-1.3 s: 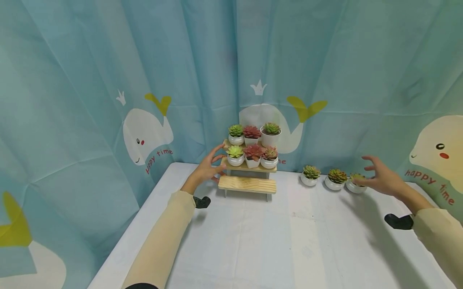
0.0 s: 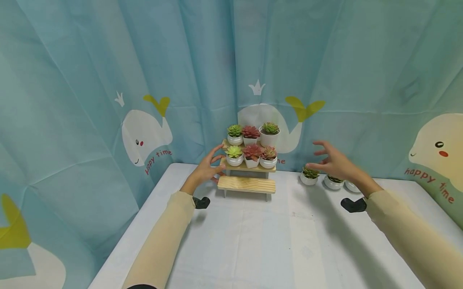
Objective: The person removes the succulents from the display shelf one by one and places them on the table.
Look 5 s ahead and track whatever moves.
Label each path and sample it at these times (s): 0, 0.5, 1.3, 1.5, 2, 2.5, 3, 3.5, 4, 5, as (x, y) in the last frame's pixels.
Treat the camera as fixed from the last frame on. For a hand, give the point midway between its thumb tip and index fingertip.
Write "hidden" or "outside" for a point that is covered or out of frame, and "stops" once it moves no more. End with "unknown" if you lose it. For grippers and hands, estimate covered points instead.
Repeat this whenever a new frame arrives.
pink-green succulent in round white pot: (268, 157) (268, 157) (268, 157) (268, 157) (268, 157) (268, 157) (268, 157) (268, 157) (268, 156) (287, 160)
right hand: (310, 154) (291, 154) (271, 155) (269, 156) (269, 157) (270, 157) (270, 157) (270, 158) (270, 158) (288, 161)

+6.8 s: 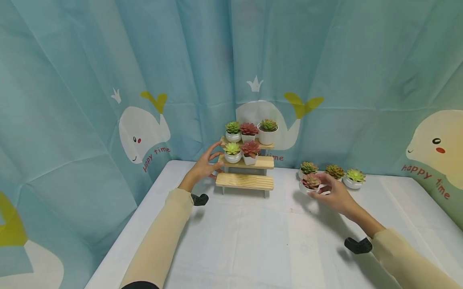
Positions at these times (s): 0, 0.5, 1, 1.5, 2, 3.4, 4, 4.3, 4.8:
right hand: (312, 185) (314, 192) (313, 194) (313, 194) (313, 194) (319, 187) (318, 183) (316, 176) (306, 167)

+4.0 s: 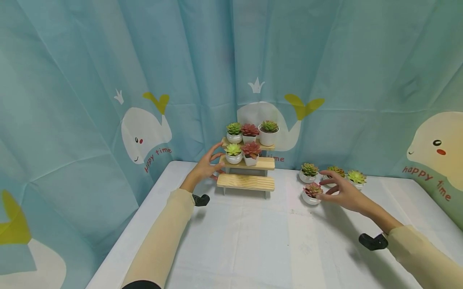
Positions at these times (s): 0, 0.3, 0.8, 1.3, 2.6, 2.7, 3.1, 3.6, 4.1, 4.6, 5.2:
right hand: (318, 184) (316, 177) (306, 168) (294, 162) (261, 154) (260, 153) (255, 152) (252, 153) stops

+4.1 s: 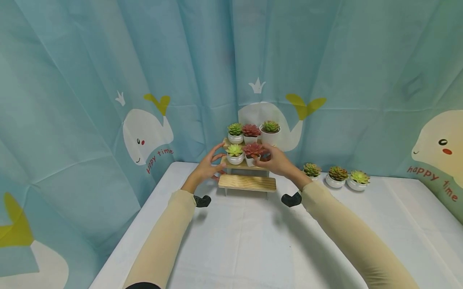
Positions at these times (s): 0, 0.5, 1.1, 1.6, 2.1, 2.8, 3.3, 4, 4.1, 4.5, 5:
red succulent in angular white pot: (253, 153) (253, 153) (252, 154) (253, 155) (263, 153) (289, 159) (309, 165) (337, 175) (339, 176) (344, 182) (346, 188)
right hand: (253, 157) (254, 157) (253, 158) (254, 158) (264, 155) (290, 161) (310, 167) (338, 176) (340, 178) (345, 183) (347, 190)

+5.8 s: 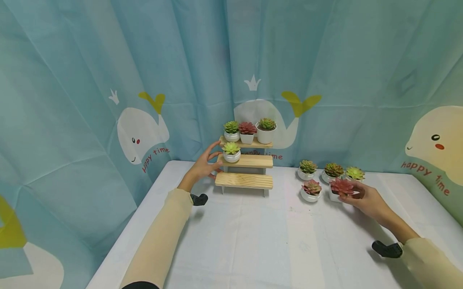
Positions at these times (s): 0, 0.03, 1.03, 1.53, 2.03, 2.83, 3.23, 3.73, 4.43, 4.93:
right hand: (341, 191) (341, 191) (341, 190) (344, 193) (350, 185) (335, 163) (315, 157) (293, 149) (256, 148) (240, 150)

